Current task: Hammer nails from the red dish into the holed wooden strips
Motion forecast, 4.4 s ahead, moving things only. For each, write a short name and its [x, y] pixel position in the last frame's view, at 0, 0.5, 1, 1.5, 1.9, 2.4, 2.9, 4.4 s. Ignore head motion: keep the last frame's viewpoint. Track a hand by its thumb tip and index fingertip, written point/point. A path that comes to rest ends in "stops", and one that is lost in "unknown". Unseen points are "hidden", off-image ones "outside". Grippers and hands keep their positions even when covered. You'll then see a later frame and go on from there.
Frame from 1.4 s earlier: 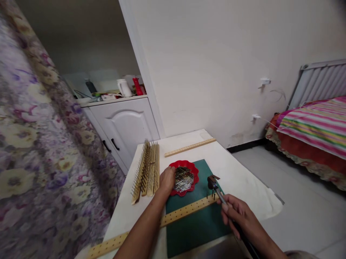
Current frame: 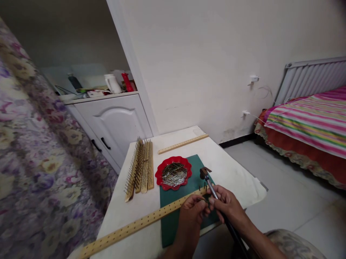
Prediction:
metal nail: [206, 203] [197, 189] [199, 190] [201, 191] [200, 191] [200, 191] [200, 191] hidden
left hand: [205, 202]/[205, 201] [199, 191]/[200, 194] [200, 191]/[201, 194] [200, 192]/[201, 195] [199, 191]/[201, 196] [175, 180]/[178, 181] [172, 172]/[173, 173] [203, 201]/[201, 200]
right hand: [208, 198]/[209, 193] [213, 193]/[213, 191] [214, 194]/[213, 195] [215, 198]/[212, 204] [213, 198]/[210, 204] [216, 193]/[213, 196] [213, 194]/[210, 198] [206, 196]/[207, 193]

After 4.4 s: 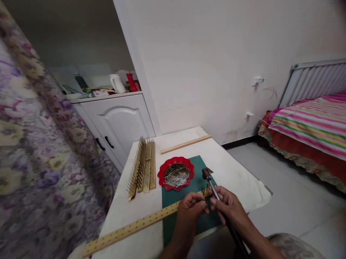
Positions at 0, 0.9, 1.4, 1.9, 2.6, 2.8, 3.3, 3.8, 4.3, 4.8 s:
claw hammer: [216, 194] [217, 194] [209, 201] [210, 201] [219, 192] [217, 193] [215, 191] [214, 189] [214, 191] [214, 193]
long holed wooden strip: [154, 217] [154, 217] [154, 217] [154, 217] [157, 212] [158, 212] stops
metal nail: [207, 204] [196, 191] [196, 190] [196, 190] [198, 188] stops
metal nail: hidden hidden hidden hidden hidden hidden hidden hidden [193, 184] [207, 202]
left hand: [206, 203]/[204, 201] [196, 192]/[198, 194] [195, 192]/[198, 195] [195, 192]/[197, 195] [190, 200]/[194, 194] [188, 200]/[192, 195] [173, 168]/[176, 168] unknown
right hand: [209, 197]/[210, 194] [212, 198]/[212, 196] [208, 203]/[205, 205] [208, 202]/[205, 205] [217, 193]/[213, 194] [216, 193]/[213, 195] [214, 193]/[212, 195] [212, 192]/[211, 194] [208, 193]/[209, 193] [208, 198]/[209, 194]

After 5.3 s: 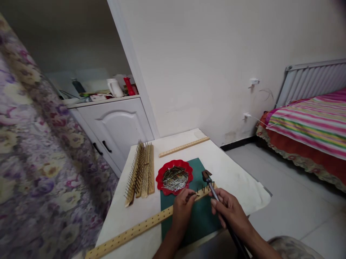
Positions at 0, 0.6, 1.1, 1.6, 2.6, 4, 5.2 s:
claw hammer: [216, 196] [216, 197] [212, 201] [211, 201] [212, 197] [209, 198] [205, 201]
metal nail: hidden hidden hidden hidden hidden [201, 207] [192, 190]
left hand: [195, 195]/[197, 196] [197, 194]/[199, 196] [197, 194]/[200, 196] [197, 194]/[199, 198] [168, 174]/[170, 176] [198, 204]/[198, 205] [191, 193]/[193, 196]
right hand: [210, 198]/[211, 198] [213, 198]/[211, 198] [211, 202]/[209, 207] [211, 202]/[209, 207] [211, 198]/[209, 203] [203, 200]/[204, 198] [203, 206]/[202, 206]

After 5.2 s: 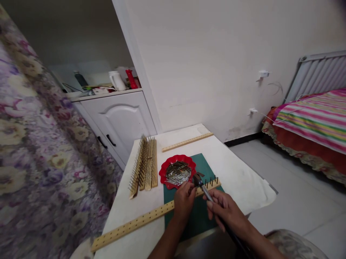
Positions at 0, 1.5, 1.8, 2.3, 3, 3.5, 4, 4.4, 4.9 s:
claw hammer: [209, 196] [209, 194] [211, 194] [215, 194] [215, 197] [210, 201] [215, 195] [220, 190] [216, 192]
long holed wooden strip: [159, 211] [159, 211] [159, 211] [159, 211] [159, 211] [159, 211] [159, 211] [159, 212] [166, 209]
metal nail: hidden hidden hidden [192, 191] [198, 190] [196, 192] [201, 189] stops
left hand: [194, 188]/[196, 191] [174, 172]/[176, 174] [173, 171]/[176, 172] [193, 191]/[193, 192] [196, 191]/[198, 193] [196, 192]/[197, 196] [190, 199]/[192, 195] [178, 206]/[180, 199] [182, 203]/[184, 198]
right hand: [206, 201]/[205, 201] [207, 198]/[207, 199] [207, 198]/[208, 198] [212, 197]/[211, 196] [212, 201]/[211, 201] [208, 205]/[209, 207] [212, 199]/[211, 199] [217, 192]/[214, 191] [213, 196]/[211, 195]

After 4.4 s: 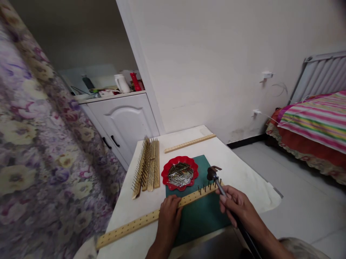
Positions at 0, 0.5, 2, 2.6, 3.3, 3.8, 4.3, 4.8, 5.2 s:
claw hammer: [223, 192] [218, 193] [216, 194] [215, 193] [217, 194] [215, 199] [221, 196] [219, 196] [210, 198]
long holed wooden strip: [162, 212] [169, 209] stops
metal nail: hidden hidden hidden hidden [203, 202] [206, 210] [195, 190] [197, 189] [197, 188]
left hand: [180, 207]/[182, 201] [184, 204]/[186, 199] [181, 169]/[182, 172] [180, 170]/[181, 173] [197, 202]/[200, 204] [204, 209]/[203, 208] [196, 191]/[197, 192] stops
right hand: [220, 194]/[217, 193] [216, 197]/[214, 196] [213, 198]/[213, 198] [213, 197]/[212, 198] [209, 197]/[210, 194] [207, 204]/[209, 199] [214, 198]/[215, 195] [214, 199]/[214, 197] [209, 200]/[205, 201]

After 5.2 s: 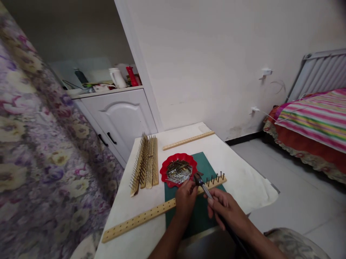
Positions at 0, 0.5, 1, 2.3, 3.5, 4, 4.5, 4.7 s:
claw hammer: [210, 196] [209, 194] [214, 191] [217, 191] [212, 198] [215, 197] stops
metal nail: hidden hidden hidden [193, 189] [198, 190] [202, 188] stops
left hand: [196, 187]/[198, 189] [196, 187]/[198, 190] [180, 178]/[183, 179] [192, 189]/[193, 190] [197, 190]/[199, 192] [194, 193]/[197, 191] [184, 200]/[187, 194] [186, 199]/[189, 192]
right hand: [208, 197]/[205, 198] [207, 197]/[204, 198] [212, 192]/[210, 194] [215, 193]/[212, 194] [211, 201]/[211, 206] [213, 199]/[211, 201] [216, 195]/[213, 197] [213, 198]/[211, 199]

